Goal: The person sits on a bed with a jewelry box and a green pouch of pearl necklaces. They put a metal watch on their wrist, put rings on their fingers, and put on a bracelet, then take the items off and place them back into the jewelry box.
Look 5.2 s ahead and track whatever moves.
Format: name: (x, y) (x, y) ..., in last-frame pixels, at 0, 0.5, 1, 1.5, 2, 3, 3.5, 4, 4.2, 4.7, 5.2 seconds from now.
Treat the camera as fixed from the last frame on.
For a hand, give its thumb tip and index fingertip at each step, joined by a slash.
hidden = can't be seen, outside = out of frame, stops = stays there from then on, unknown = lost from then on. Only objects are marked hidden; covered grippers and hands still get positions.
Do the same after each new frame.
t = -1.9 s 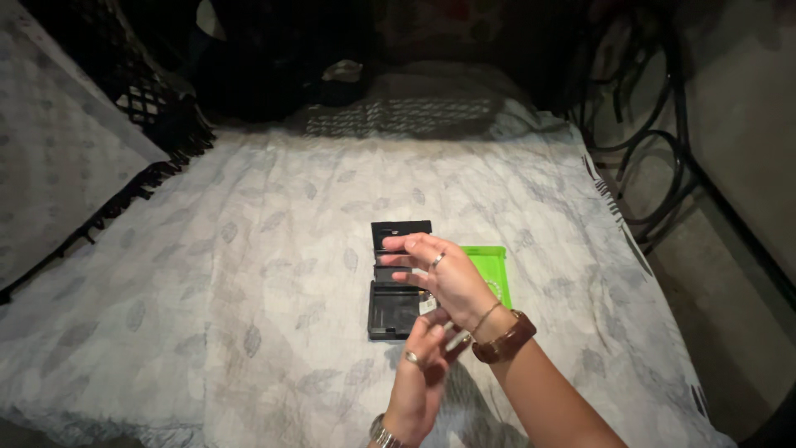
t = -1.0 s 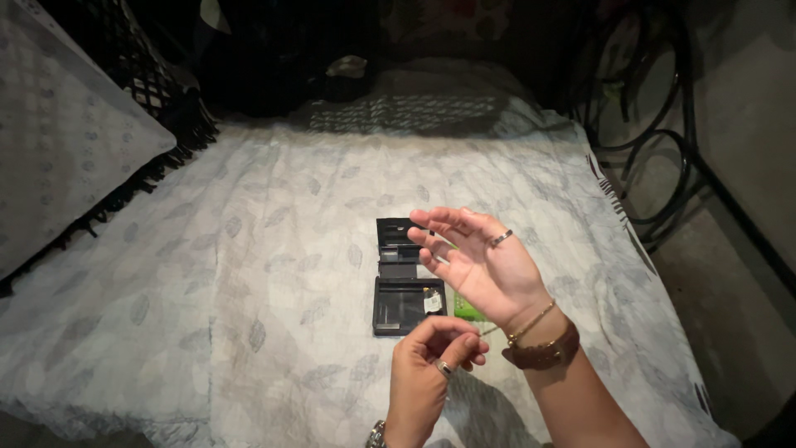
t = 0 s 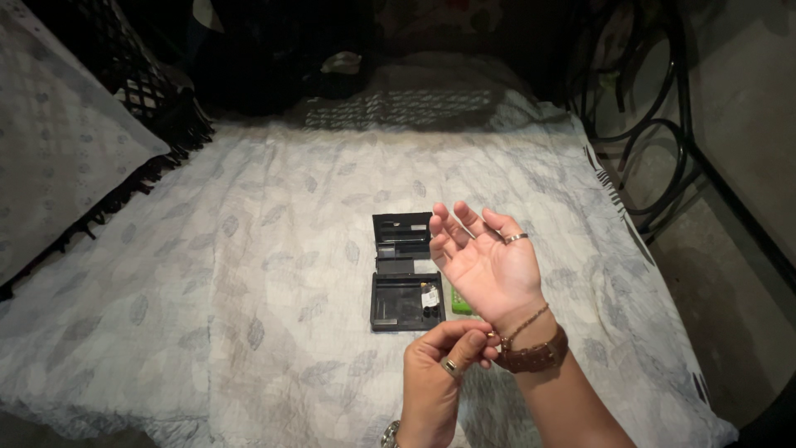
thin gold chain bracelet: (520, 329) (474, 321) (447, 306) (448, 317) (467, 319) (500, 358) (501, 357) (528, 359) (531, 365) (536, 363) (543, 373)
left hand: (477, 336)/(486, 330) (431, 306)/(442, 307) (443, 290)/(440, 286) (436, 305)/(460, 302) (453, 327)/(459, 330) (477, 379)/(497, 371) (455, 347)/(466, 339) (488, 389)/(501, 346) (511, 389)/(522, 364) (508, 359)/(521, 335) (484, 351)/(482, 336)
right hand: (485, 212)/(461, 208) (496, 225)/(474, 219) (455, 294)/(429, 292) (468, 296)/(451, 299) (501, 300)/(488, 294) (449, 272)/(429, 277) (442, 248)/(420, 248) (470, 230)/(447, 228) (472, 230)/(449, 231) (487, 229)/(464, 229) (496, 236)/(475, 231)

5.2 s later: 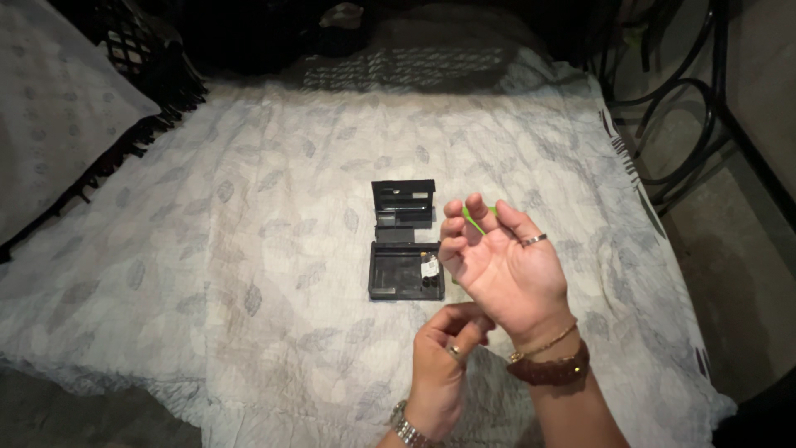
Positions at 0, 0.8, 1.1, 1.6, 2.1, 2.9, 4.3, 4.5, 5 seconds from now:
thin gold chain bracelet: (542, 346) (538, 350) (536, 350) (533, 354) (532, 353) (504, 338) (474, 298) (481, 291) hidden
left hand: (483, 323)/(482, 308) (489, 336)/(447, 284) (487, 333)/(451, 292) (496, 339)/(458, 290) (487, 353)/(493, 348) (497, 308)/(494, 307) (457, 313)/(475, 335) (477, 312)/(482, 332) (507, 318)/(512, 331)
right hand: (501, 205)/(478, 200) (540, 209)/(518, 200) (543, 213)/(523, 204) (547, 219)/(526, 210) (548, 220)/(528, 210) (445, 324)/(433, 304) (506, 266)/(494, 269) (518, 267)/(505, 267) (454, 341)/(414, 337)

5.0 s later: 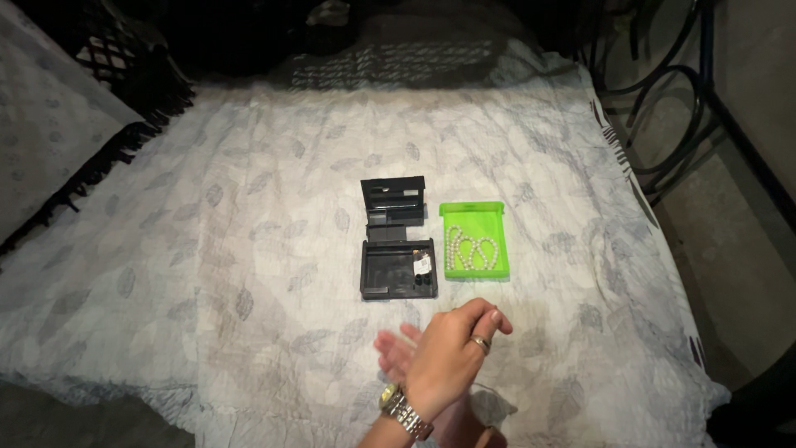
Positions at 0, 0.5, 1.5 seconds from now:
left hand: (499, 313)/(505, 326) (482, 333)/(487, 351) (478, 372)/(474, 392)
right hand: (450, 337)/(410, 335) (419, 310)/(405, 302) (403, 279)/(429, 290)

